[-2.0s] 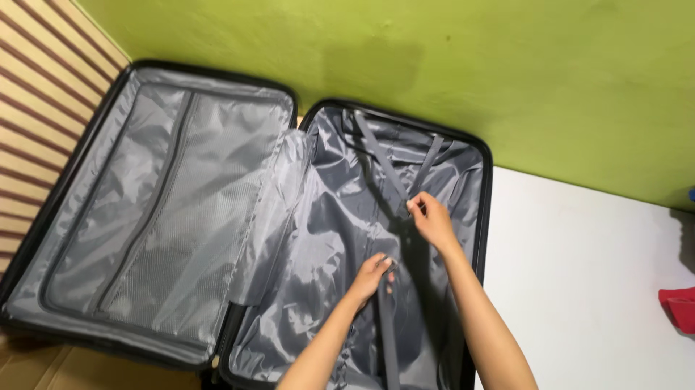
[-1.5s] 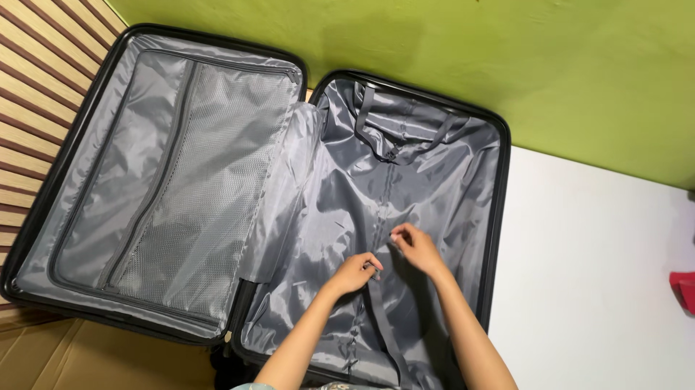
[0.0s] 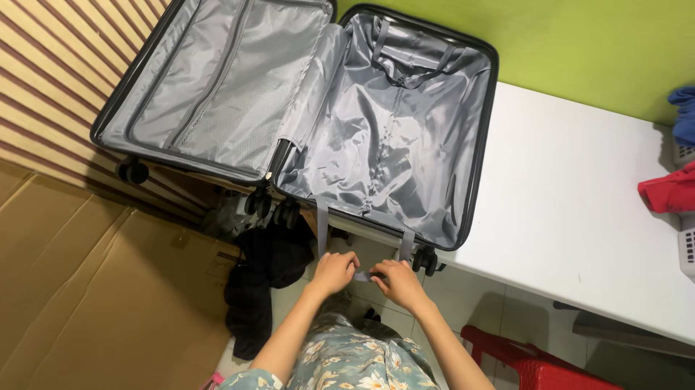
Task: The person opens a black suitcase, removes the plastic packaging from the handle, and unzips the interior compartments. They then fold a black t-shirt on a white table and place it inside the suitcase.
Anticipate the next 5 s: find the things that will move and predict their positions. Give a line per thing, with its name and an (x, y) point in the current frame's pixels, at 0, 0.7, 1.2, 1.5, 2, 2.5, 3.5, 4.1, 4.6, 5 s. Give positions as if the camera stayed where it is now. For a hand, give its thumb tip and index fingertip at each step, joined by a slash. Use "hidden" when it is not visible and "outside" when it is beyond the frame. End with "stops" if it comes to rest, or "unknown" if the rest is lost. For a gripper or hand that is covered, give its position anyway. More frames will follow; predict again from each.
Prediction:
grey suitcase strap with buckle: (404, 82) (404, 82) (404, 82) (404, 82) (412, 83) (429, 19) (424, 28) stops
grey suitcase strap with buckle: (363, 276) (372, 225) (372, 225) hidden hidden hidden hidden hidden hidden hidden
left hand: (352, 265)/(355, 266) (381, 171)/(381, 169) (395, 125)/(400, 117) (393, 113)/(402, 99) (408, 101)/(401, 102) (425, 32)/(425, 42) (417, 37)/(409, 37) (398, 123)/(398, 105) (363, 213)/(363, 200) (357, 226)/(354, 229)
right hand: (373, 282)/(374, 274) (399, 184)/(398, 182) (419, 139)/(420, 131) (415, 124)/(415, 112) (413, 109)/(413, 97) (434, 42)/(434, 21) (428, 64)/(433, 42) (436, 102)/(444, 79) (398, 198)/(400, 187) (369, 224)/(369, 225)

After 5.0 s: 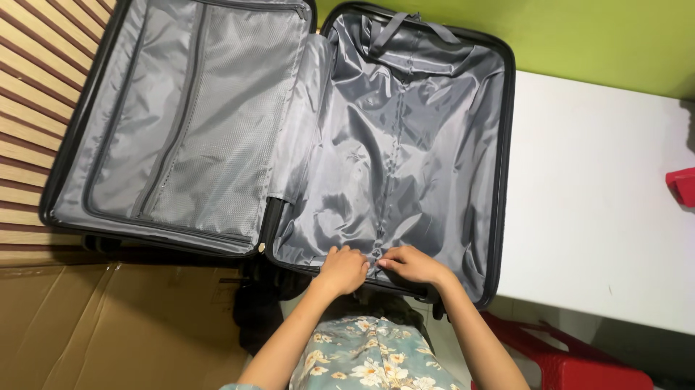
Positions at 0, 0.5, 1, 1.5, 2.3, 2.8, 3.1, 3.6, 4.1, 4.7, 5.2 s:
grey zippered suitcase lining: (393, 154) (388, 155) (387, 156) (392, 159) (388, 160) (387, 158) (388, 158) (388, 163) (397, 164) (405, 162) (403, 164)
left hand: (368, 265)/(363, 265) (369, 269)/(361, 264) (376, 263)/(367, 250) (383, 266)/(377, 263) (368, 273)/(356, 272) (378, 253)/(371, 247) (372, 250)/(365, 249) (368, 247)/(360, 243) (389, 261)/(387, 252) (404, 265)/(401, 257) (396, 254)/(376, 259)
right hand: (381, 265)/(380, 263) (379, 264)/(385, 262) (382, 245)/(386, 243) (393, 251)/(398, 249) (377, 265)/(383, 254) (390, 252)/(397, 249) (381, 241)/(388, 238) (389, 231)/(393, 226) (405, 250)/(408, 246) (411, 249)/(415, 245) (397, 275)/(402, 272)

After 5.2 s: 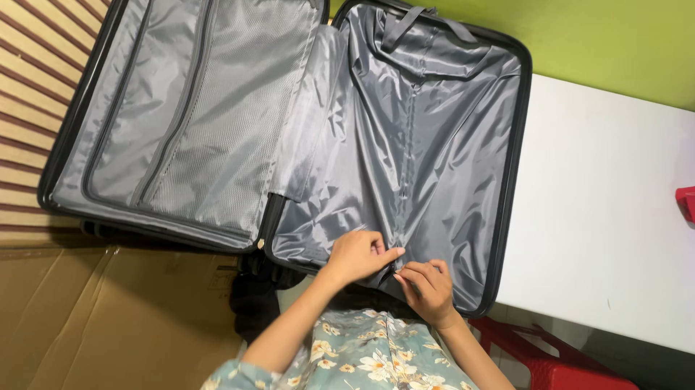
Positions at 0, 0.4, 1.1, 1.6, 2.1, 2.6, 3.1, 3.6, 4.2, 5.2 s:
grey zippered suitcase lining: (407, 160) (402, 160) (403, 158) (408, 168) (410, 167) (405, 171) (404, 164) (397, 163) (393, 147) (396, 151)
left hand: (397, 253)/(376, 256) (388, 229)/(382, 235) (408, 231)/(399, 223) (418, 271)/(409, 267) (407, 166)/(399, 145) (375, 143)/(372, 136) (382, 125)/(383, 95) (398, 99)/(395, 97) (334, 68)/(330, 71) (389, 54)/(390, 43)
right hand: (396, 274)/(402, 272) (404, 250)/(408, 251) (406, 200)/(411, 199) (421, 168)/(425, 168) (426, 153)/(430, 153) (416, 119)/(422, 119) (412, 92)/(418, 92) (415, 92)/(421, 92) (416, 55)/(422, 56) (422, 43)/(428, 42)

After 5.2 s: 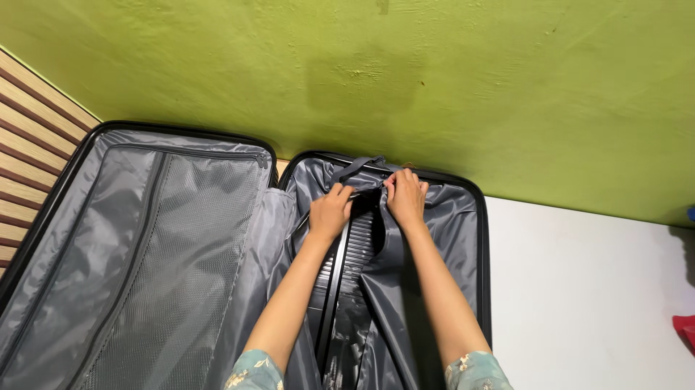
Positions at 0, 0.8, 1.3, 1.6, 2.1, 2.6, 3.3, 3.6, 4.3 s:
grey zippered suitcase lining: (375, 289) (375, 297) (376, 310) (378, 318) (376, 322) (378, 327) (376, 318) stops
left hand: (351, 200)/(351, 191) (310, 229)/(327, 204) (343, 383)/(338, 365) outside outside outside outside outside outside
right hand: (386, 182)/(391, 182) (380, 200)/(389, 183) (354, 386)/(349, 374) outside outside outside outside outside outside

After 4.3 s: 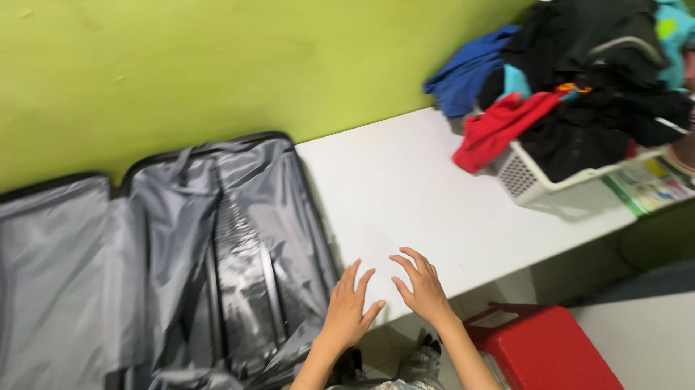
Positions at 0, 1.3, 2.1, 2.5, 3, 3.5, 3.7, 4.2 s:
black t-shirt with white print: (608, 38) (608, 38) (608, 38) (610, 39) (605, 53) (531, 150) (502, 196) (483, 224)
left hand: (383, 302)/(371, 269) (510, 205)/(503, 176) (606, 87)/(616, 59) (626, 43)/(633, 31) outside/(652, 3) (562, 113)/(528, 114) (531, 154)/(503, 150) (509, 202)/(495, 196)
right hand: (394, 279)/(392, 257) (518, 181)/(519, 161) (667, 76)/(672, 65) (681, 64)/(687, 64) (684, 65)/outside (629, 113)/(629, 105) (611, 141)/(607, 143) (584, 185)/(579, 184)

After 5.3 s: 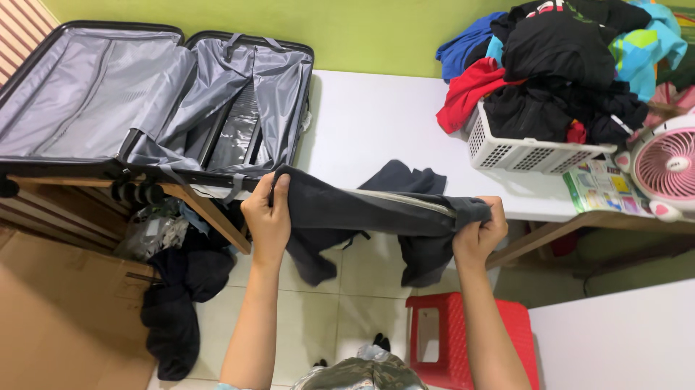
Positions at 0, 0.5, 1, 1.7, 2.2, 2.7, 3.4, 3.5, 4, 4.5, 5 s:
black t-shirt with white print: (375, 217) (339, 245) (368, 200) (396, 129) (379, 139) (378, 149) (377, 148) (377, 148) (372, 156) (371, 140) (369, 150)
left hand: (286, 174)/(286, 171) (263, 178)/(259, 170) (328, 123)/(302, 130) (357, 76)/(342, 82) (352, 76)/(346, 85) (371, 133)/(368, 117) (372, 136)/(366, 120) (373, 135)/(366, 118) (402, 127)/(401, 122) (399, 107)/(392, 125) (375, 117)/(368, 117)
right hand: (477, 201)/(472, 208) (458, 210)/(453, 215) (470, 143)/(474, 138) (466, 86)/(473, 88) (441, 90)/(439, 87) (402, 131)/(407, 116) (403, 140)/(412, 125) (406, 137)/(413, 124) (430, 135)/(436, 132) (399, 110)/(398, 108) (415, 119)/(412, 118)

